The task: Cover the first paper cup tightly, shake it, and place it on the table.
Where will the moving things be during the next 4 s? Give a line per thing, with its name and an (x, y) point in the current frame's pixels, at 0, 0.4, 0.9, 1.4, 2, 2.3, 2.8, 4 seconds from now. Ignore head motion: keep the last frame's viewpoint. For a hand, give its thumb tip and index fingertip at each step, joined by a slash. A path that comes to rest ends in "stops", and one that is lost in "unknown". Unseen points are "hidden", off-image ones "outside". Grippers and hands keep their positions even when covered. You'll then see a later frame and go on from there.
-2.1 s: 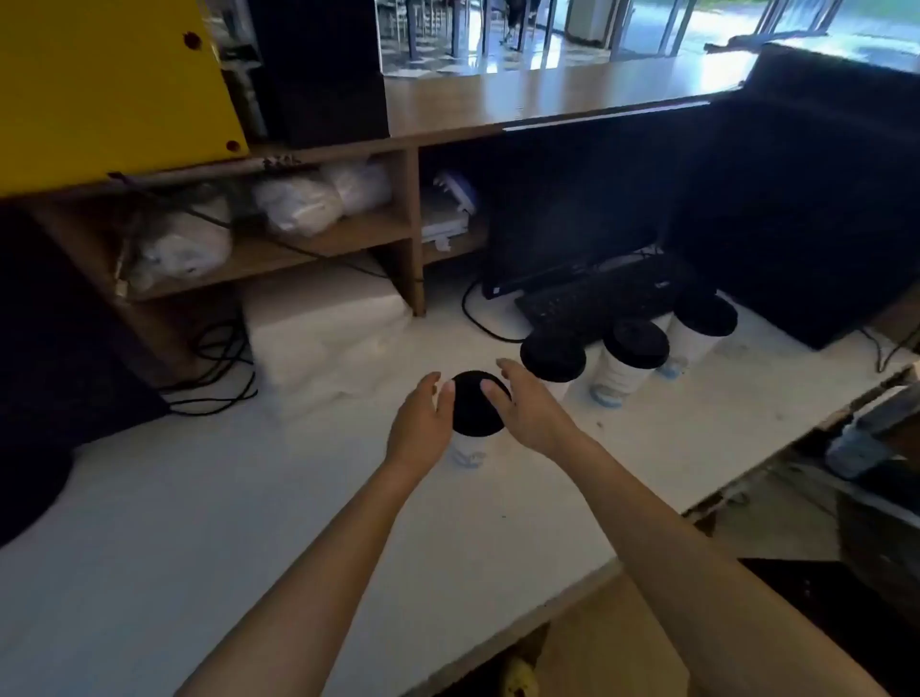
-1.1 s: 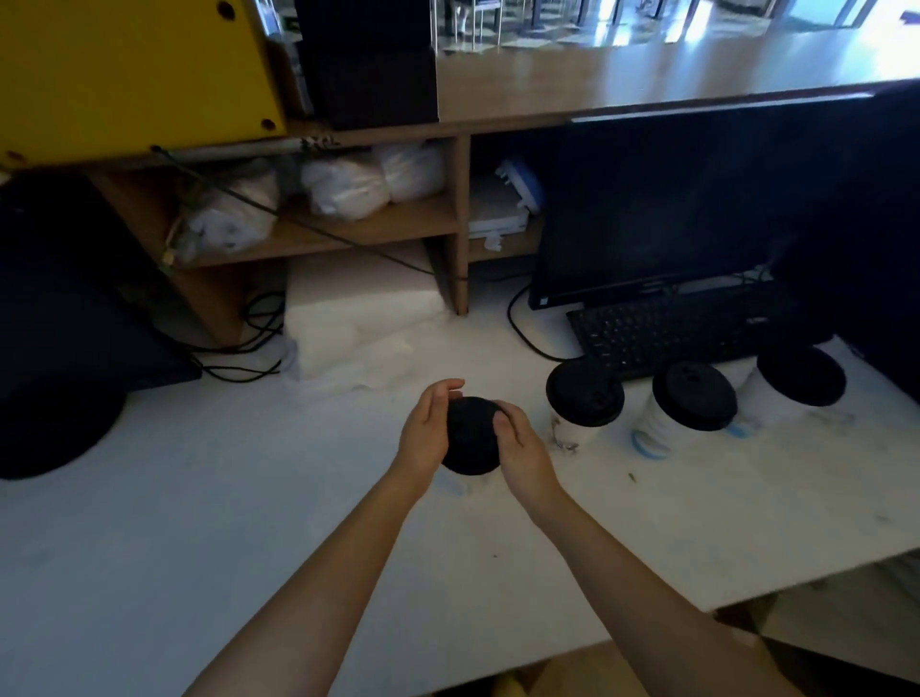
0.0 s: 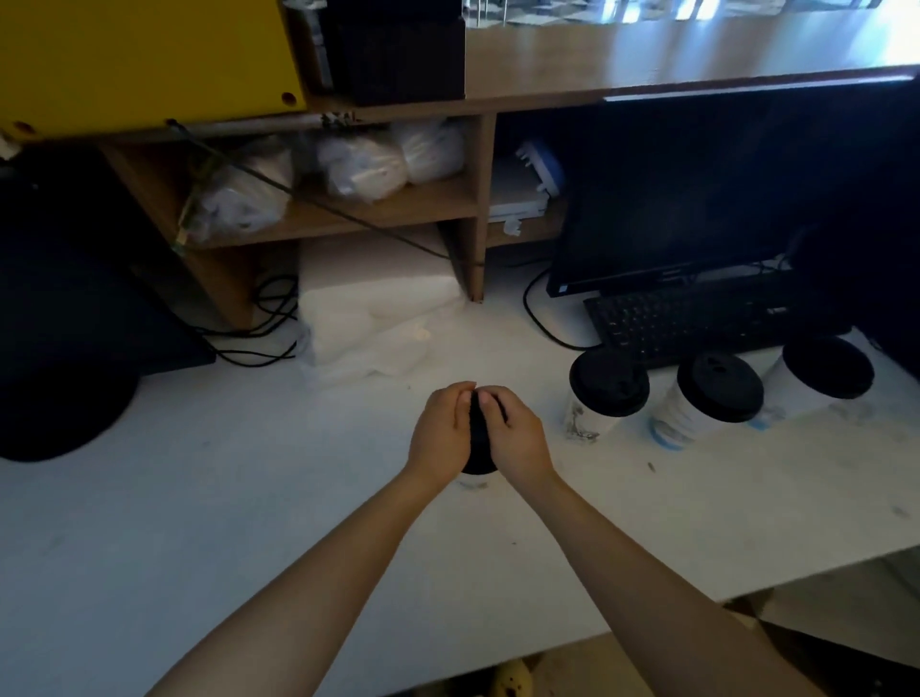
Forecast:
white printed paper cup with black lid: (479, 446) (470, 450) (482, 465) (484, 452) (473, 454) (473, 466) (469, 471) (507, 249)
left hand: (462, 389)/(476, 386) (487, 386)/(484, 371) (507, 398)/(502, 387) (506, 394)/(487, 366) (506, 397)/(503, 393) (513, 399)/(497, 377) (502, 402)/(499, 380) (528, 204)/(504, 142)
right hand: (485, 393)/(469, 397) (512, 450)/(507, 418) (459, 493)/(473, 428) (452, 476)/(479, 421) (447, 482)/(475, 430) (445, 496)/(473, 446) (450, 496)/(464, 435) (525, 302)/(569, 207)

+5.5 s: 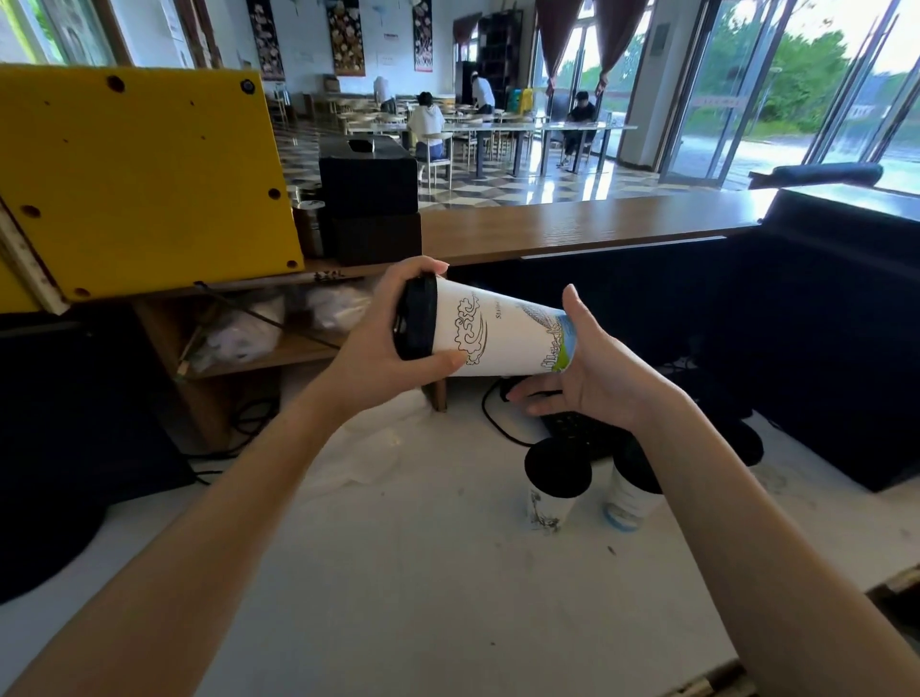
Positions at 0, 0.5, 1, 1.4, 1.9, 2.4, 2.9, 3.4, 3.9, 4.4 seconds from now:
white printed paper cup with black lid: (484, 329) (480, 332) (477, 336) (470, 348) (478, 331) (490, 261) (523, 207) (544, 211) (522, 252) (518, 246)
left hand: (462, 354)/(444, 268) (395, 273)/(447, 302) (452, 343)/(440, 288) (433, 317)/(433, 297) (463, 356)/(443, 285) (487, 310)/(461, 258) (533, 269)/(504, 231) (554, 270)/(527, 235) (523, 267)/(609, 281) (509, 232)/(521, 242)
right hand: (564, 285)/(499, 330) (520, 364)/(525, 307) (546, 301)/(499, 330) (512, 368)/(508, 310) (534, 323)/(490, 331) (515, 211)/(515, 212) (500, 172)/(531, 158) (514, 176)/(547, 160) (521, 218)/(542, 211) (564, 241)/(566, 200)

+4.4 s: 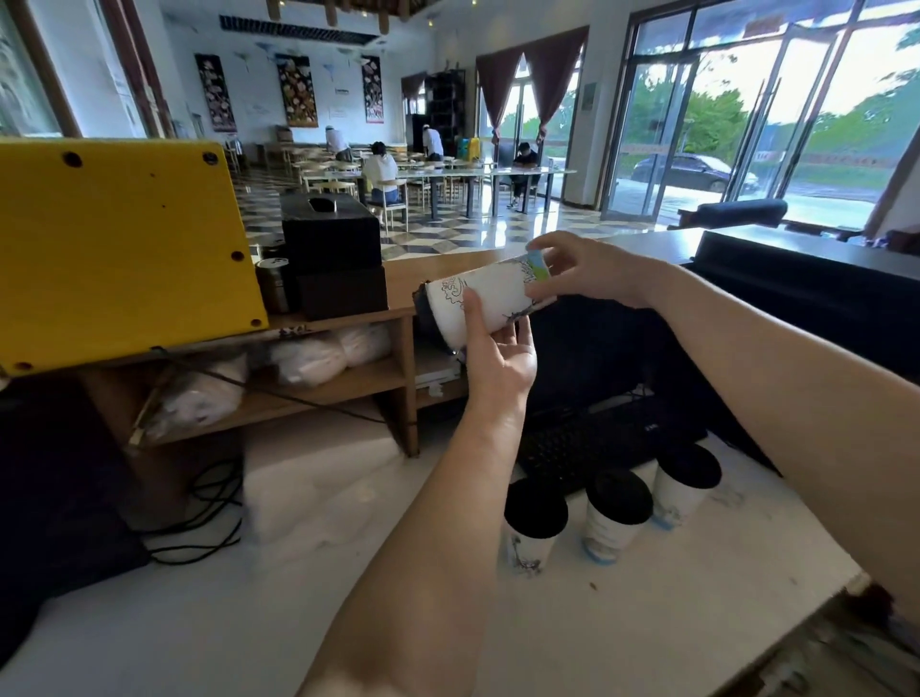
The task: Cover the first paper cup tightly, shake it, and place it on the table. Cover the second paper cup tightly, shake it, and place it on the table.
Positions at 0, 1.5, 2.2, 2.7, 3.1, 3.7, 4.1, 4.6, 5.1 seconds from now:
white printed paper cup with black lid: (482, 299) (388, 391) (358, 525) stops
white printed paper cup with black lid: (533, 526) (533, 526) (533, 526) (533, 526) (533, 526) (533, 524) (528, 519) (460, 575) (459, 588)
left hand: (472, 287)/(484, 293) (398, 400)/(387, 361) (367, 545)/(345, 502) (364, 548)/(346, 519) (401, 559)/(382, 561) (481, 496)/(479, 496) (503, 492)/(508, 488) (432, 556)/(436, 543) (426, 544)/(428, 530)
right hand: (523, 293)/(522, 254) (389, 416)/(405, 359) (364, 556)/(371, 496) (365, 556)/(372, 506) (433, 564)/(439, 546) (522, 566)/(533, 550) (515, 545)/(538, 503) (448, 613)/(472, 548) (498, 531)/(482, 528)

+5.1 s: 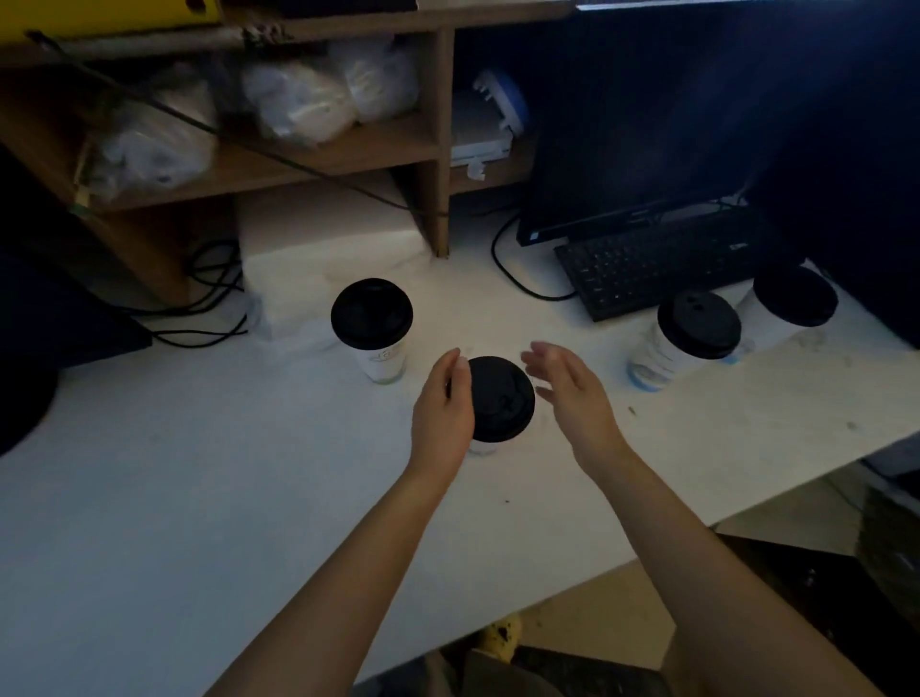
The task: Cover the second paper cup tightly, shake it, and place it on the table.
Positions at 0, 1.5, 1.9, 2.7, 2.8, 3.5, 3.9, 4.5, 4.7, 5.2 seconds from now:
white printed paper cup with black lid: (496, 408) (506, 410) (504, 413) (501, 449) (504, 447) (505, 431) (490, 435) (491, 443) (490, 436) (571, 268)
left hand: (460, 359)/(461, 343) (478, 355)/(480, 346) (487, 354)/(492, 342) (533, 380)/(524, 378) (532, 381)/(522, 379) (524, 373)/(500, 362) (533, 390)/(529, 389) (524, 388)/(507, 378) (528, 385)/(517, 379) (667, 153)/(668, 150)
right hand: (546, 353)/(525, 347) (498, 355)/(482, 367) (514, 357)/(493, 362) (489, 479)/(500, 411) (482, 474)/(493, 407) (471, 458)/(501, 413) (467, 469)/(486, 412) (464, 475)/(478, 409) (464, 472)/(482, 408) (548, 340)/(580, 252)

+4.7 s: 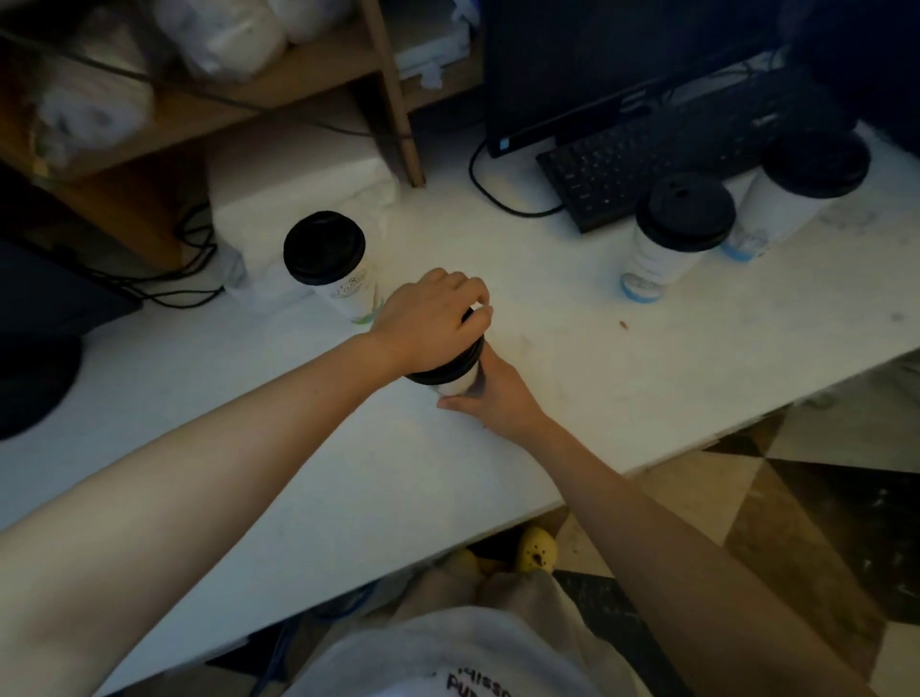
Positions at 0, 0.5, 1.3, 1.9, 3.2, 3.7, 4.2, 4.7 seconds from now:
white printed paper cup with black lid: (451, 361) (467, 151) outside outside outside outside outside outside
left hand: (483, 304)/(479, 301) outside outside outside outside outside outside outside
right hand: (435, 400)/(451, 337) (461, 242)/(492, 137) outside outside outside outside outside outside

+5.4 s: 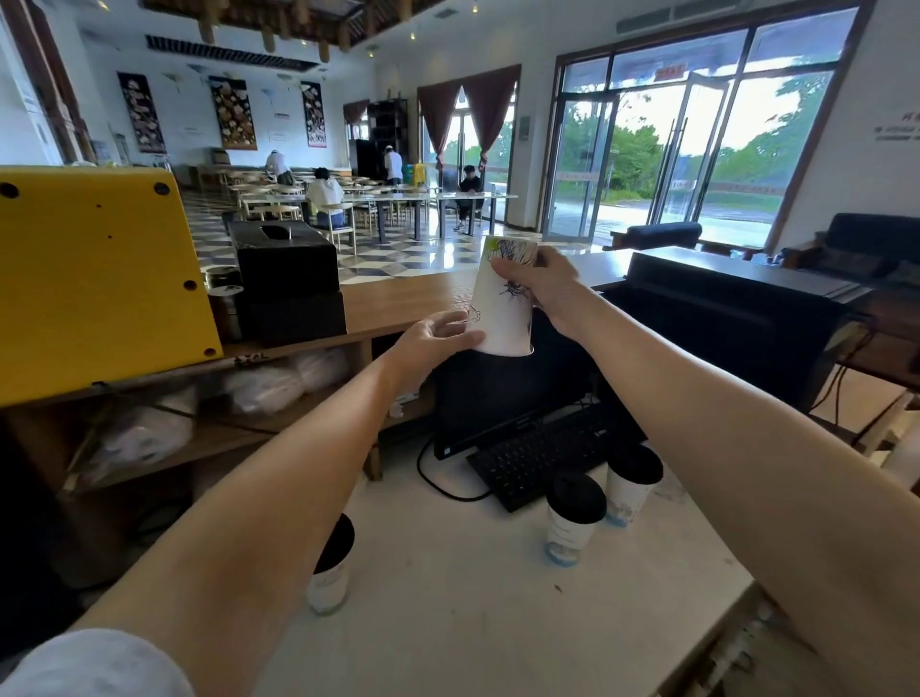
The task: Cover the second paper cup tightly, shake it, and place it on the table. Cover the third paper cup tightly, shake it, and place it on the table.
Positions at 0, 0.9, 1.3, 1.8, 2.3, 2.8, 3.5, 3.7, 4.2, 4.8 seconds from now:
white printed paper cup with black lid: (503, 297) (483, 342) (478, 326) (461, 355) (429, 461) (416, 519) stops
white printed paper cup with black lid: (572, 517) (572, 517) (572, 517) (572, 517) (572, 517) (572, 517) (572, 517) (572, 517) (573, 511) (495, 565)
left hand: (482, 336)/(472, 318) (447, 337)/(453, 336) (488, 300)/(466, 275) (473, 348)/(470, 313) (450, 469)/(428, 426) (433, 524)/(399, 492) (458, 563)/(446, 560) (501, 541)/(488, 528) (578, 536)/(556, 486) (479, 589)/(468, 541)
right hand: (489, 263)/(504, 258) (514, 366)/(516, 342) (492, 371)/(481, 342) (468, 362)/(468, 319) (438, 480)/(436, 432) (428, 545)/(423, 496) (494, 560)/(492, 549) (561, 563)/(566, 563) (574, 540)/(575, 489) (501, 605)/(493, 535)

